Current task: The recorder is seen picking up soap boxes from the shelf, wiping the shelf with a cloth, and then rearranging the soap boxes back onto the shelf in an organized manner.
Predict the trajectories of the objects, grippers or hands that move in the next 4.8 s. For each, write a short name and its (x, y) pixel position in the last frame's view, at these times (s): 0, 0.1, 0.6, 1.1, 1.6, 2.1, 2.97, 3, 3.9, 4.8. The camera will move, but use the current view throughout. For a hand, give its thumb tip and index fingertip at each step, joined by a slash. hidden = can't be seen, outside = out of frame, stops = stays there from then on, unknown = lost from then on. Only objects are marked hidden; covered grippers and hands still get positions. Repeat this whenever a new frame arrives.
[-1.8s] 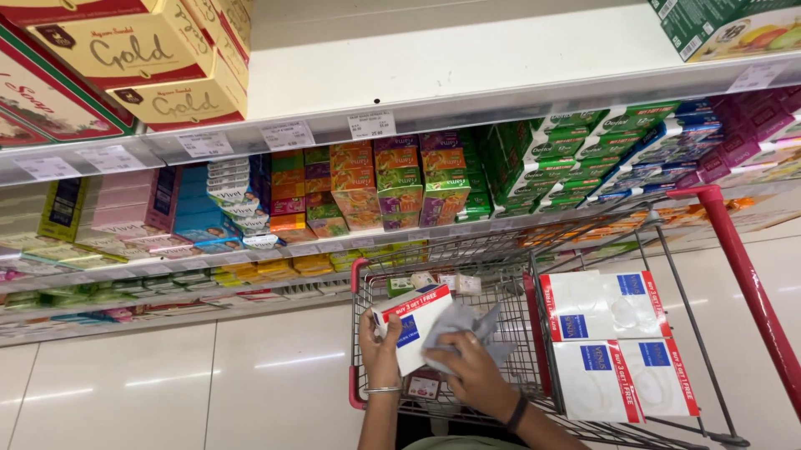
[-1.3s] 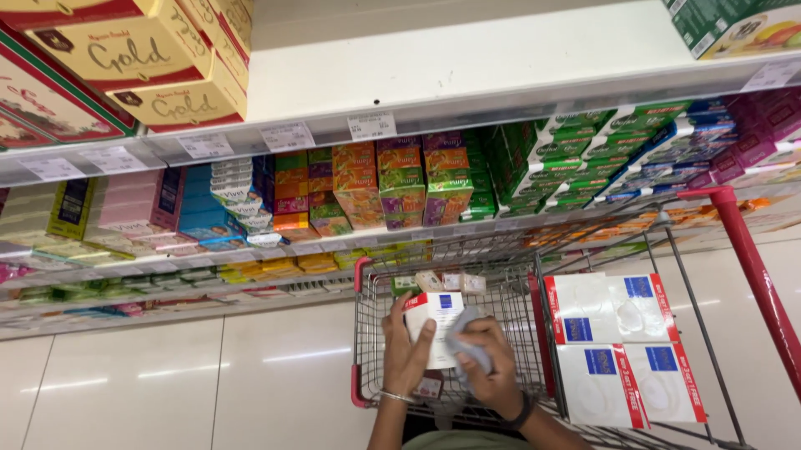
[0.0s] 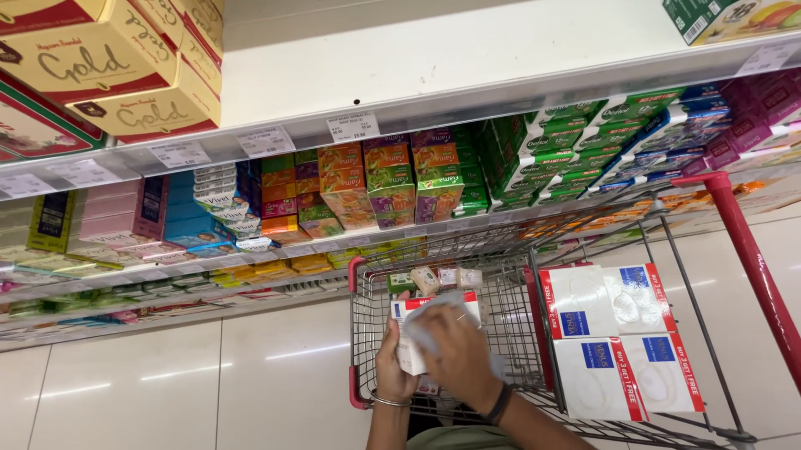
grey cleaning cloth: (436, 318) (457, 307) (469, 346) (455, 284) (456, 322) (448, 322) (363, 329) (363, 334) (360, 325) (360, 325)
white Venus soap box: (425, 329) (422, 329) (426, 316) (419, 312) (430, 299) (418, 305) (284, 329) (286, 329) (534, 313) (650, 299)
left hand: (391, 318)/(406, 292) (382, 319)/(395, 292) (405, 309)/(392, 284) (375, 307)/(402, 292) (393, 313)/(411, 295) (386, 317)/(402, 298) (268, 348)/(259, 345) (270, 347)/(261, 345) (515, 365)/(514, 331) (656, 347)/(649, 287)
right hand: (421, 341)/(419, 319) (449, 310)/(450, 292) (482, 283)/(474, 276) (452, 300)/(448, 283) (454, 354)/(441, 338) (458, 359)/(436, 343) (363, 344)/(343, 317) (367, 349)/(345, 320) (549, 328)/(539, 302) (677, 310)/(674, 276)

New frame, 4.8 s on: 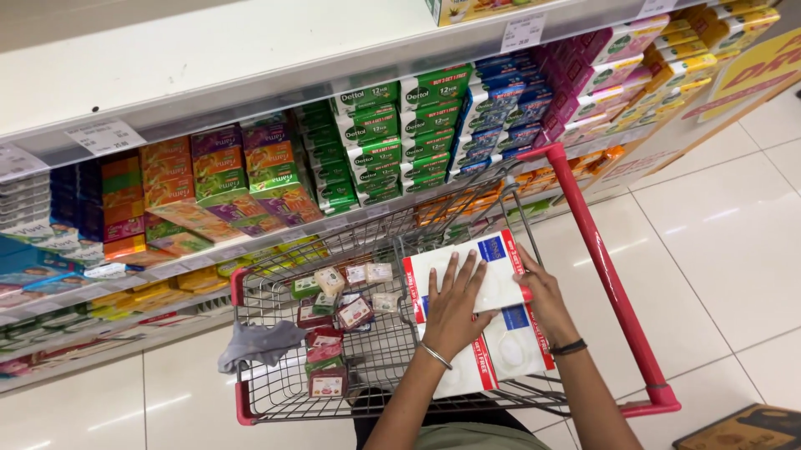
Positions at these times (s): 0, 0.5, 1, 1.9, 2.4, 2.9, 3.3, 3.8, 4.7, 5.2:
white Venus soap box: hidden hidden outside outside outside outside outside outside (82, 56) (41, 67)
left hand: (497, 315)/(483, 261) (491, 306)/(479, 269) (278, 219)/(264, 190) outside outside outside outside outside outside/(8, 20) outside
right hand: (516, 277)/(515, 246) (506, 272)/(517, 246) (305, 196)/(291, 165) outside outside outside outside outside outside outside

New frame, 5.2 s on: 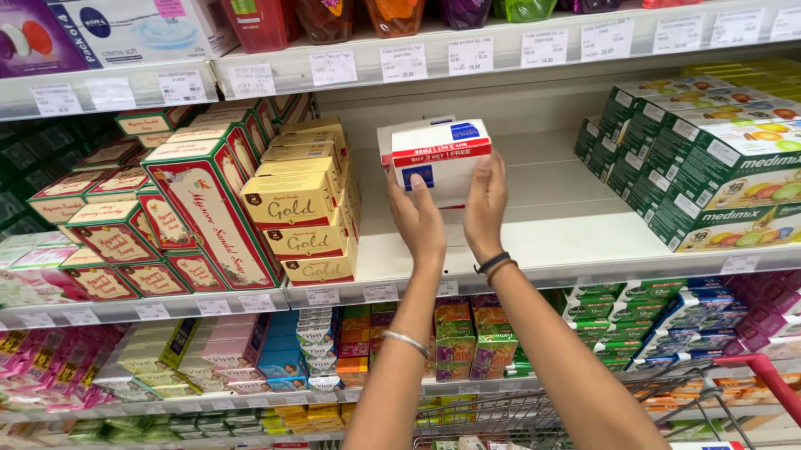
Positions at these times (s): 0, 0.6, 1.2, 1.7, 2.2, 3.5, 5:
grey cleaning cloth: hidden hidden outside outside (426, 421) (487, 448) (485, 436)
white Venus soap box: (441, 165) (452, 247) (390, 435) outside outside outside outside
left hand: (416, 177)/(395, 164) (441, 262)/(406, 233) outside/(358, 435) outside outside outside outside/(439, 449)
right hand: (486, 160)/(472, 152) (502, 251)/(492, 222) (457, 410)/(435, 406) outside outside/(426, 442) outside outside/(486, 448)

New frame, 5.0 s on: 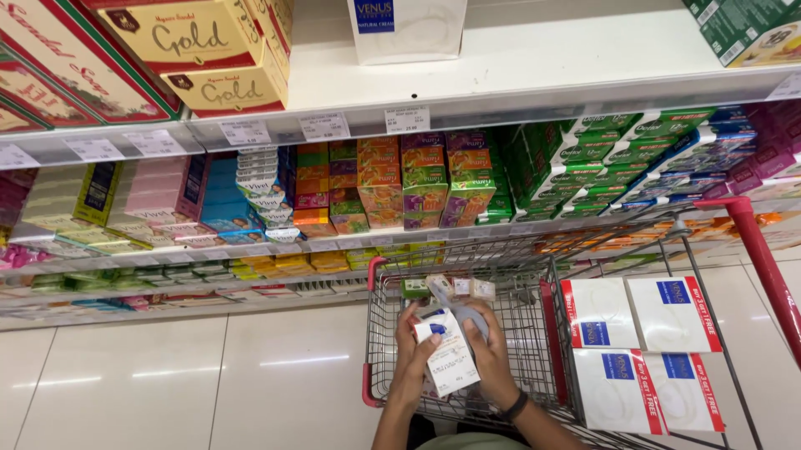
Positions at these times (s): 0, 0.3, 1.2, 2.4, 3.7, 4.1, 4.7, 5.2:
grey cleaning cloth: (461, 306) (460, 320) (493, 296) (343, 302) (387, 331) stops
white Venus soap box: (446, 352) (434, 364) (436, 313) (303, 343) (659, 360) (694, 397) (665, 389) (667, 385)
left hand: (434, 338)/(412, 305) (422, 348)/(414, 310) (415, 313)/(402, 306) (281, 352)/(264, 360) (671, 422)/(637, 327) outside/(696, 379) (693, 443)/(677, 349) (696, 440)/(671, 346)
right hand: (467, 320)/(459, 308) (458, 333)/(449, 319) (495, 302)/(505, 281) (356, 335)/(357, 305) (711, 378)/(695, 333) (760, 408)/(743, 364) (724, 394)/(718, 348) (741, 375)/(718, 342)

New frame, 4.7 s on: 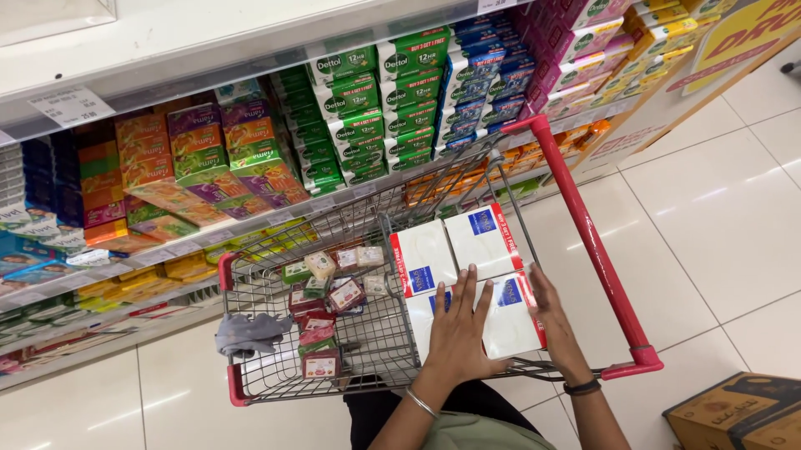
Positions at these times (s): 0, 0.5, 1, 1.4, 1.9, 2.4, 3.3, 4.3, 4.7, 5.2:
grey cleaning cloth: (252, 334) (252, 334) (252, 334) hidden hidden hidden hidden (206, 323) (234, 329) (270, 301)
white Venus soap box: hidden hidden hidden outside outside outside (87, 366) hidden hidden (227, 349)
left hand: (509, 362)/(485, 281) (513, 359)/(481, 279) (410, 309)/(396, 274) outside outside outside (148, 371)/(106, 360) (233, 349)/(205, 323) (246, 350)/(226, 332) (251, 342)/(232, 330)
right hand: (531, 310)/(529, 268) (539, 289)/(527, 262) (420, 283)/(421, 247) (65, 168)/(50, 119) outside outside (240, 326)/(244, 310) (188, 347)/(194, 331) (210, 360)/(211, 344) (282, 301)/(288, 289)

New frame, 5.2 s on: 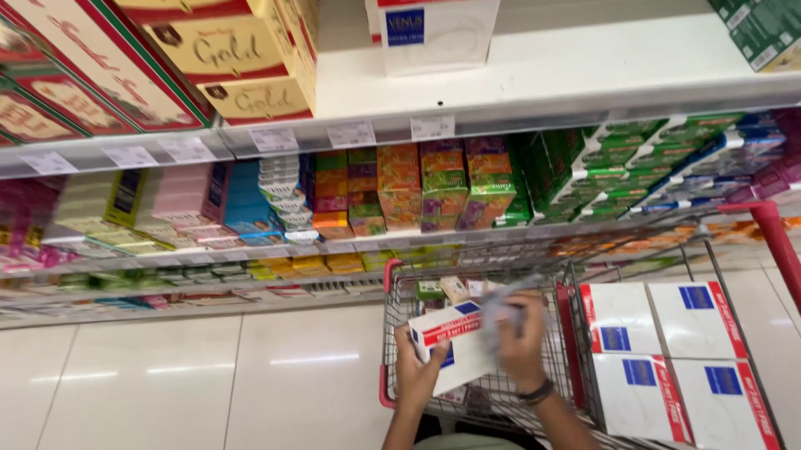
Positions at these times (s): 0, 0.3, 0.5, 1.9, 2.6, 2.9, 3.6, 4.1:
grey cleaning cloth: (501, 312) (469, 335) (486, 329) (463, 318) (473, 299) (481, 293) (478, 320) (477, 314)
white Venus soap box: (453, 345) (431, 336) (424, 346) (435, 339) (439, 337) (436, 327) (422, 320) (412, 329)
left hand: (449, 344)/(424, 327) (414, 324)/(403, 323) (415, 327)/(409, 326) (423, 348)/(428, 325) (407, 350)/(404, 295) (454, 344)/(416, 310) (417, 335)/(394, 312) (373, 329)/(397, 316)
right hand: (500, 315)/(505, 304) (456, 356)/(459, 331) (434, 356)/(441, 326) (459, 319)/(454, 304) (480, 297)/(473, 283) (459, 312)/(461, 288) (481, 314)/(467, 300) (475, 318)/(464, 303)

